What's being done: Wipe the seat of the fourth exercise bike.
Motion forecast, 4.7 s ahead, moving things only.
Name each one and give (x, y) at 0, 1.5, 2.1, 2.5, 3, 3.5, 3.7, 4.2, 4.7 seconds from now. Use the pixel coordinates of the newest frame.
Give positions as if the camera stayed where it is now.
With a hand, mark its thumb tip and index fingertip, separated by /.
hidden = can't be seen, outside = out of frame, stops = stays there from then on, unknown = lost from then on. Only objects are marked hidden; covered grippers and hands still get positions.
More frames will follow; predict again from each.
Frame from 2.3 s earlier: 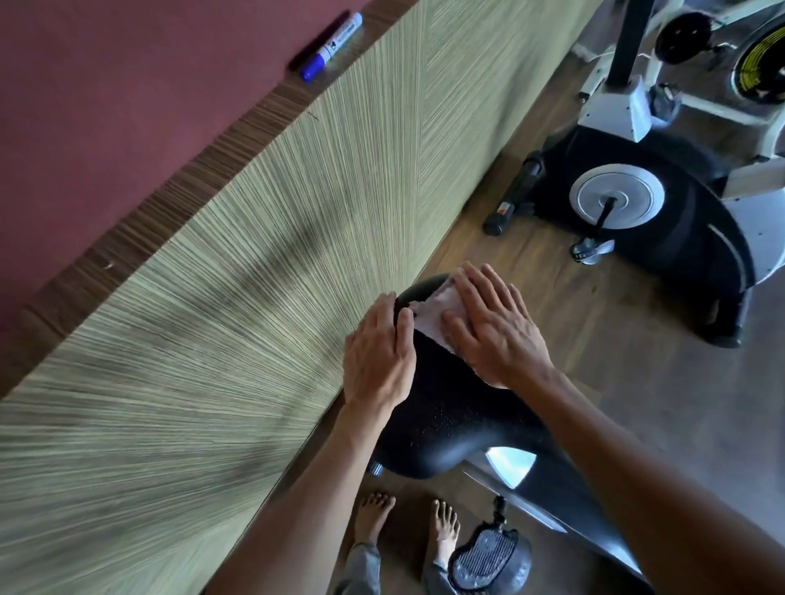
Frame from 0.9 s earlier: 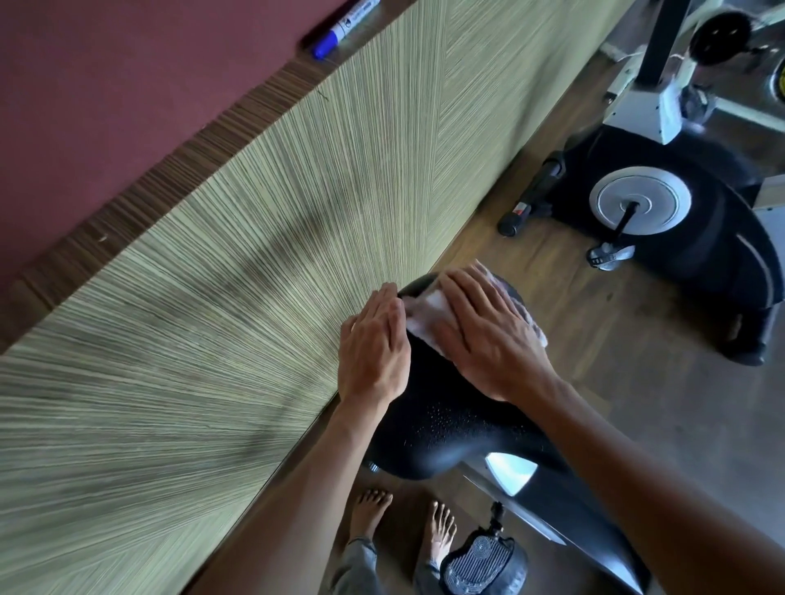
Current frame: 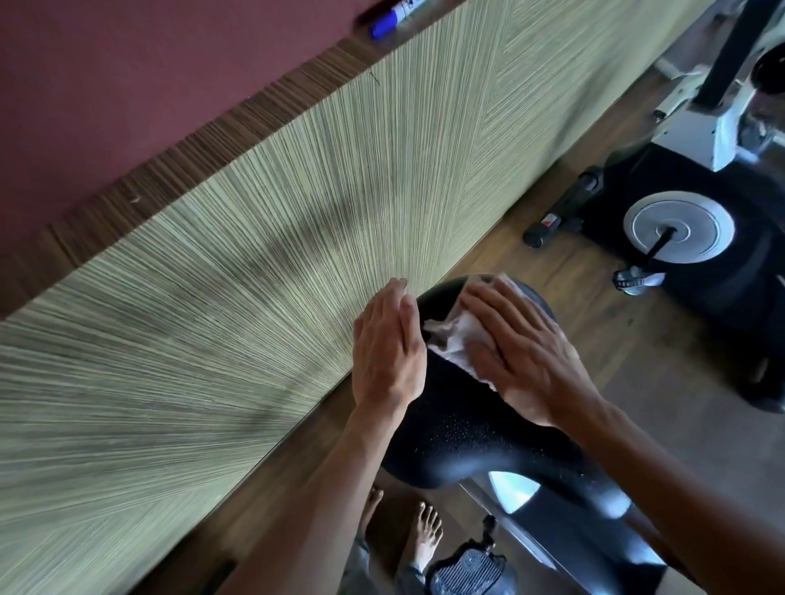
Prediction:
pale cleaning cloth: (464, 334) (467, 305) (462, 328) (446, 349) (433, 341) (432, 347) (422, 380) (408, 404) (431, 383)
left hand: (406, 298)/(403, 280) (486, 312)/(443, 260) (466, 338)/(465, 277) (449, 364)/(455, 305) (439, 351)/(448, 301) (428, 359)/(427, 308) (440, 410)/(430, 352) (378, 360)/(390, 311) (434, 313)/(458, 301)
right hand: (470, 343)/(466, 297) (510, 322)/(533, 286) (512, 319)/(536, 285) (512, 319)/(534, 285) (511, 319)/(533, 286) (510, 320)/(532, 287) (513, 320)/(533, 286) (459, 373)/(484, 330) (376, 386)/(425, 353)

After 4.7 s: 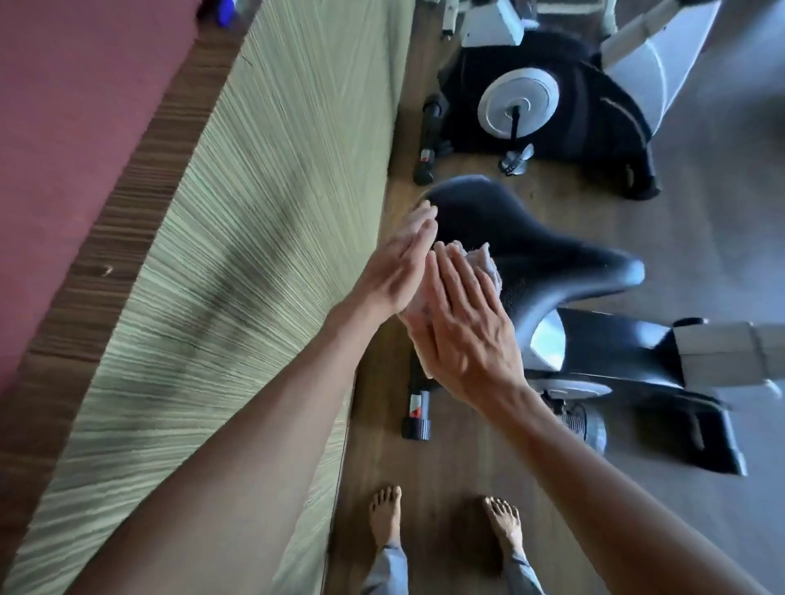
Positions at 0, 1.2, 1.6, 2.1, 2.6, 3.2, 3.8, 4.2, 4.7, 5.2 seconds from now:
pale cleaning cloth: (464, 276) (468, 302) (473, 306) (512, 271) (543, 246) (560, 259) (526, 222) (488, 205) (471, 209) (518, 243)
left hand: (428, 222)/(433, 211) (432, 242)/(433, 211) (437, 246)/(434, 210) (441, 251)/(435, 208) (487, 265)/(457, 232) (493, 266)/(461, 228) (485, 247)/(447, 210) (468, 249)/(425, 217) (455, 246)/(415, 224) (455, 244)/(422, 226)
right hand: (423, 311)/(442, 260) (470, 308)/(484, 262) (474, 316)/(487, 266) (505, 279)/(511, 235) (534, 251)/(535, 217) (571, 260)/(568, 220) (532, 229)/(535, 192) (478, 217)/(476, 174) (468, 215)/(448, 177) (521, 268)/(505, 221)

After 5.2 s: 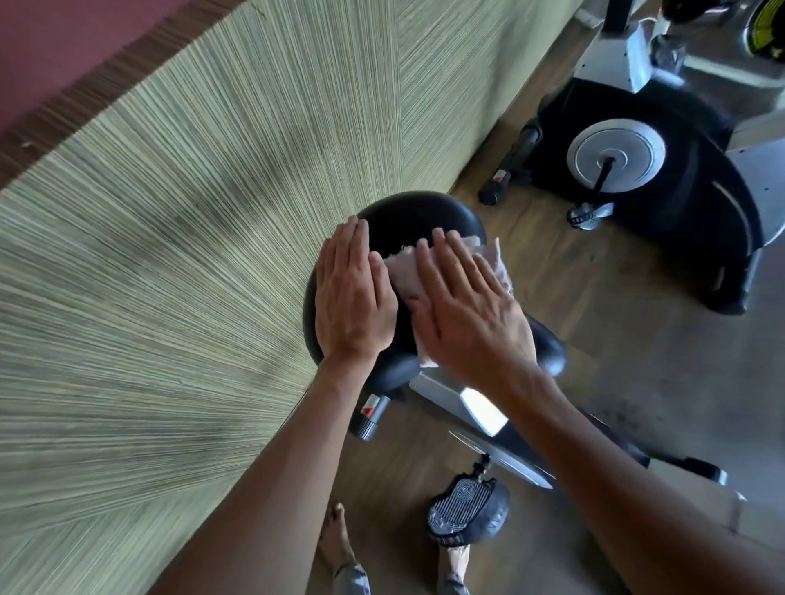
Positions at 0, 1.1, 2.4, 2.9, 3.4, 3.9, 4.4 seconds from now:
pale cleaning cloth: (435, 277) (399, 334) (436, 329) (387, 344) (431, 350) (387, 358) (362, 370)
left hand: (367, 251)/(356, 222) (320, 274)/(339, 251) (505, 329)/(468, 286) (442, 356)/(407, 312) (493, 374)/(459, 320) (444, 366)/(402, 335) (355, 380)/(359, 333)
right hand: (424, 303)/(434, 251) (375, 361)/(381, 299) (539, 357)/(542, 306) (497, 351)/(481, 311) (535, 376)/(498, 335) (535, 351)/(516, 317) (419, 367)/(428, 326)

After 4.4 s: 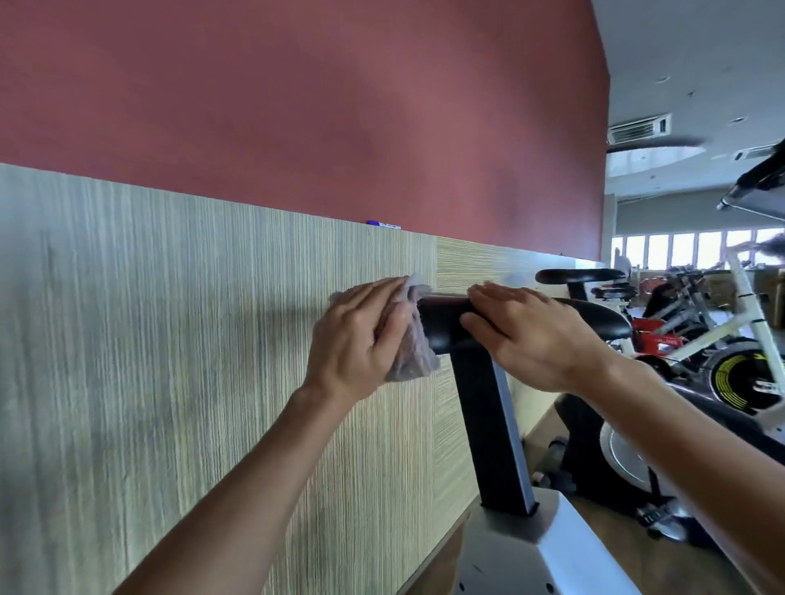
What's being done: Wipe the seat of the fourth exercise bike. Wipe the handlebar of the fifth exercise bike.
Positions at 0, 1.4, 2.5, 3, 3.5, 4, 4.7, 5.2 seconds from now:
pale cleaning cloth: (405, 331) (416, 328) (416, 287) (445, 272) (577, 134) hidden hidden hidden
left hand: (402, 297)/(411, 278) (430, 285)/(408, 308) (490, 293)/(431, 284) (478, 276)/(461, 285) (596, 102)/(567, 161) unknown
right hand: (467, 310)/(473, 306) (462, 311)/(449, 282) (503, 276)/(475, 279) (545, 269)/(510, 276) (666, 112)/(644, 144) unknown

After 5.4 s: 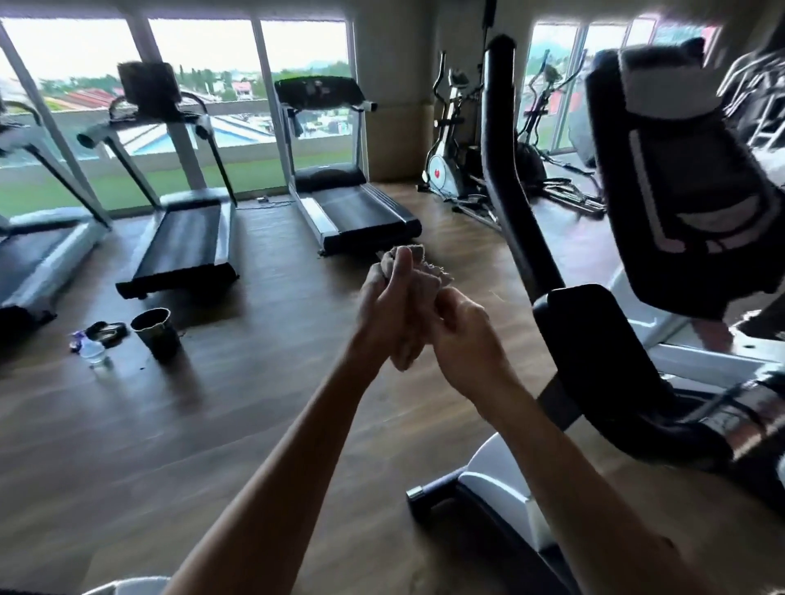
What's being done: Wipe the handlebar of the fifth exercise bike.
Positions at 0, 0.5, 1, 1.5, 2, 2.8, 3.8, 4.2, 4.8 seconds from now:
pale cleaning cloth: (415, 294) (446, 250) (487, 202) (503, 158) (491, 133) (442, 152) (448, 191) (442, 174) (482, 127)
left hand: (399, 252)/(419, 279) (430, 235)/(444, 195) (464, 174)/(443, 172) (492, 127)/(492, 150) (481, 114)/(430, 92) (442, 155)/(440, 148) (446, 192)/(437, 194) (431, 181)/(442, 173) (483, 119)/(461, 90)
right hand: (422, 289)/(416, 303) (473, 196)/(443, 190) (492, 162)/(502, 145) (531, 110)/(542, 101) (509, 78)/(523, 56) (447, 148)/(448, 107) (472, 162)/(446, 139) (452, 170)/(448, 119) (456, 159)/(501, 71)

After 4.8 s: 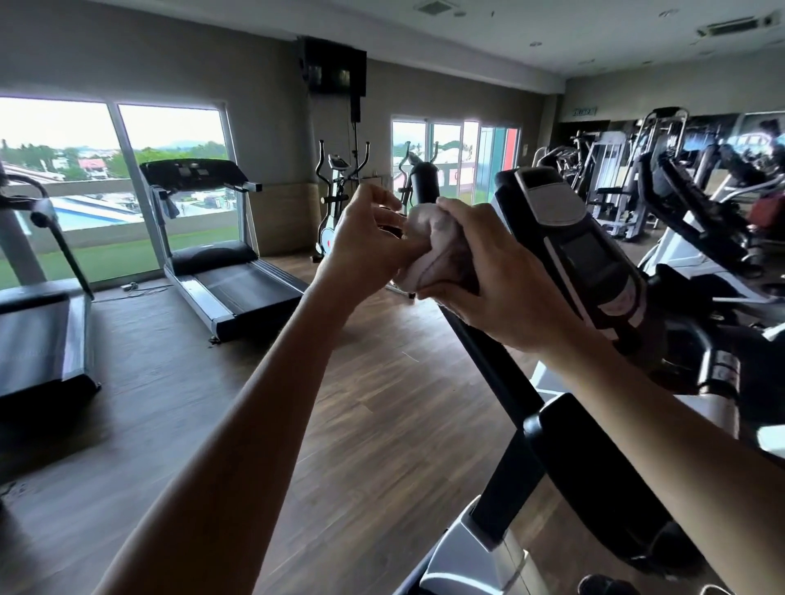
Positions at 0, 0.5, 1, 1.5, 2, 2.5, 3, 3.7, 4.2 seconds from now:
pale cleaning cloth: (432, 249) (421, 225) (419, 228) (423, 227) (425, 229) (427, 248) (430, 263) (426, 233) (430, 257)
left hand: (430, 240)/(401, 211) (384, 170)/(388, 171) (415, 141)/(438, 167) (415, 142)/(439, 169) (416, 146)/(437, 173) (414, 142)/(438, 164) (412, 148)/(437, 165) (416, 151)/(439, 165) (417, 145)/(441, 170)
right hand: (417, 286)/(444, 200) (398, 218)/(451, 184) (407, 216)/(452, 184) (407, 226)/(442, 197) (409, 221)/(441, 196) (413, 248)/(443, 228) (414, 259)/(440, 239) (409, 231)/(435, 215) (414, 257)/(438, 235)

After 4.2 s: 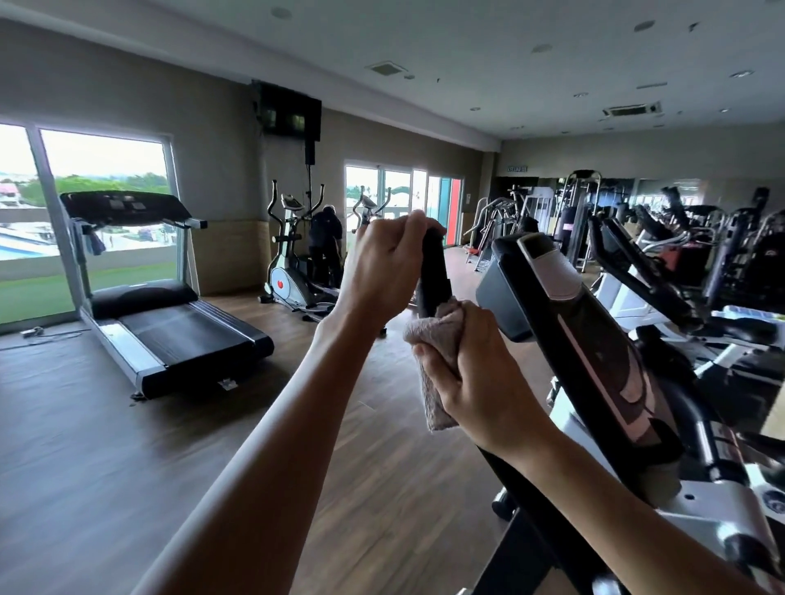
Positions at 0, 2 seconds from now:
pale cleaning cloth: (437, 343) (418, 324)
right hand: (421, 346)/(442, 314) (430, 307)/(436, 288)

